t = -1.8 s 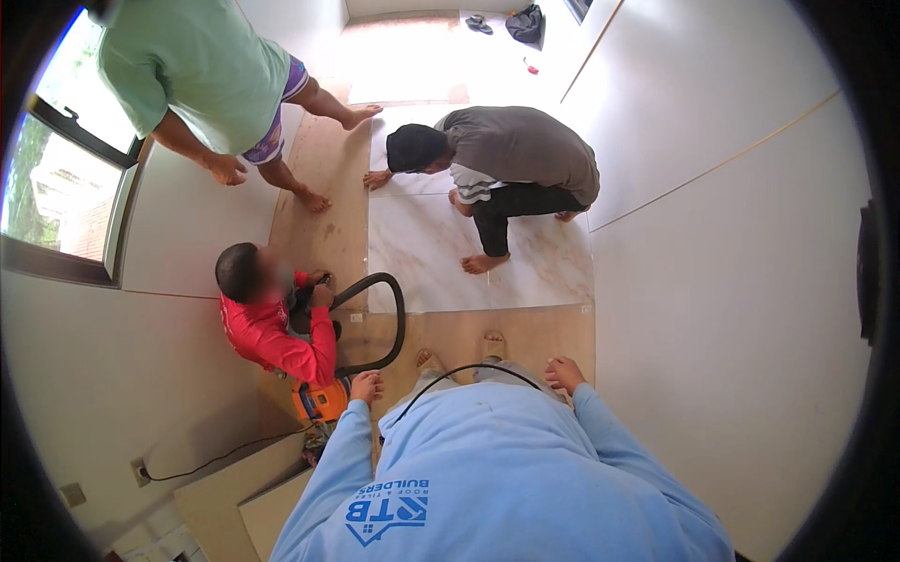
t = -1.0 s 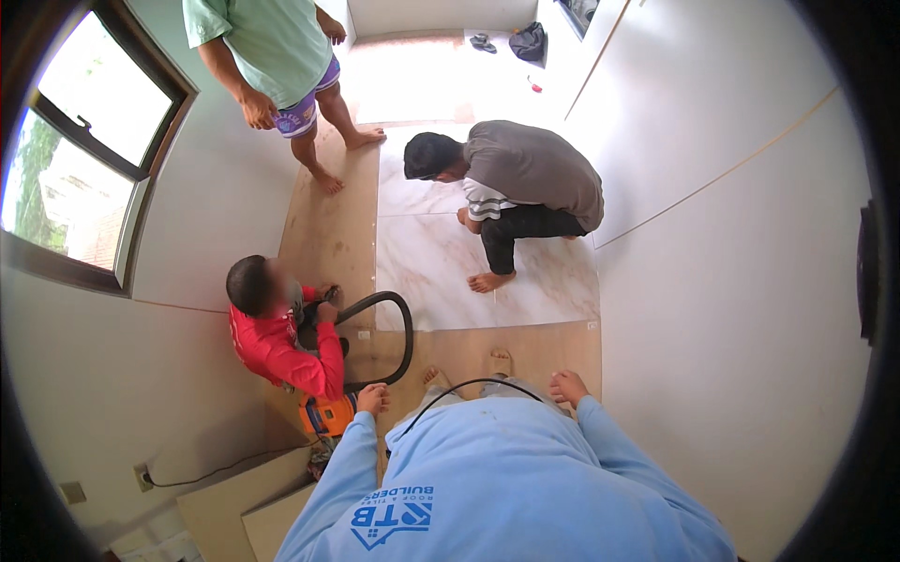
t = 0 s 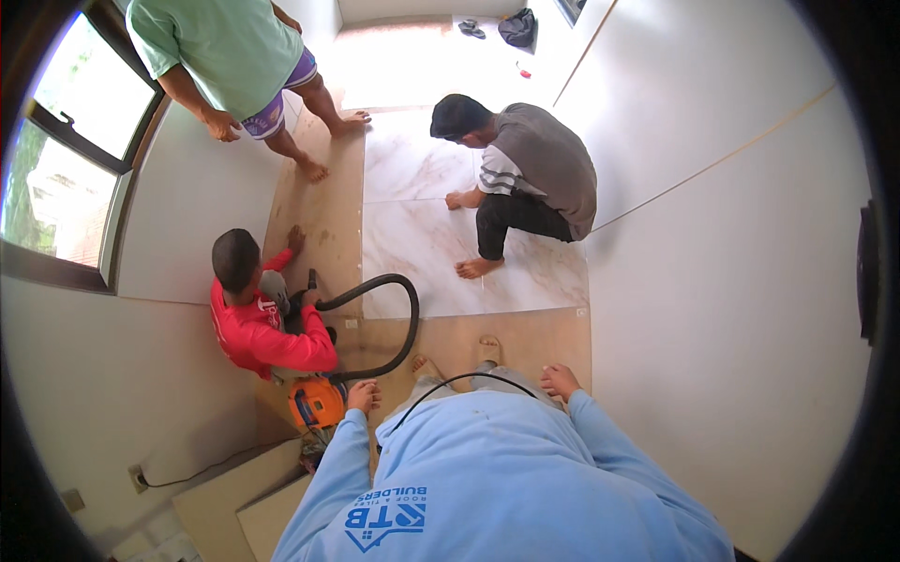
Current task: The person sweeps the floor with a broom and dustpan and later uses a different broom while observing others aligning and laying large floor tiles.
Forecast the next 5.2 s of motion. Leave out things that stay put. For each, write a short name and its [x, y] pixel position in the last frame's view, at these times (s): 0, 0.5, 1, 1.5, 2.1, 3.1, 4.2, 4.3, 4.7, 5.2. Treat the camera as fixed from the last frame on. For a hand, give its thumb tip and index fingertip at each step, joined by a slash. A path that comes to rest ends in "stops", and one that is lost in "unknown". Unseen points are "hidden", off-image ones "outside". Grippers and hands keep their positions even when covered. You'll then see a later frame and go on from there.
left hand: [373, 385]/[375, 381] [377, 387]/[380, 383] [368, 385]/[373, 382] [345, 374]/[350, 368] [352, 390]/[357, 387] [473, 394]/[475, 392] [467, 401]/[436, 402] [467, 398]/[436, 398] stops
right hand: [543, 367]/[541, 372] [547, 374]/[544, 381] [541, 395]/[538, 402] [524, 420]/[527, 425] [520, 412]/[521, 420] [555, 397]/[556, 397] [521, 408]/[547, 400] [520, 407]/[545, 397] stops

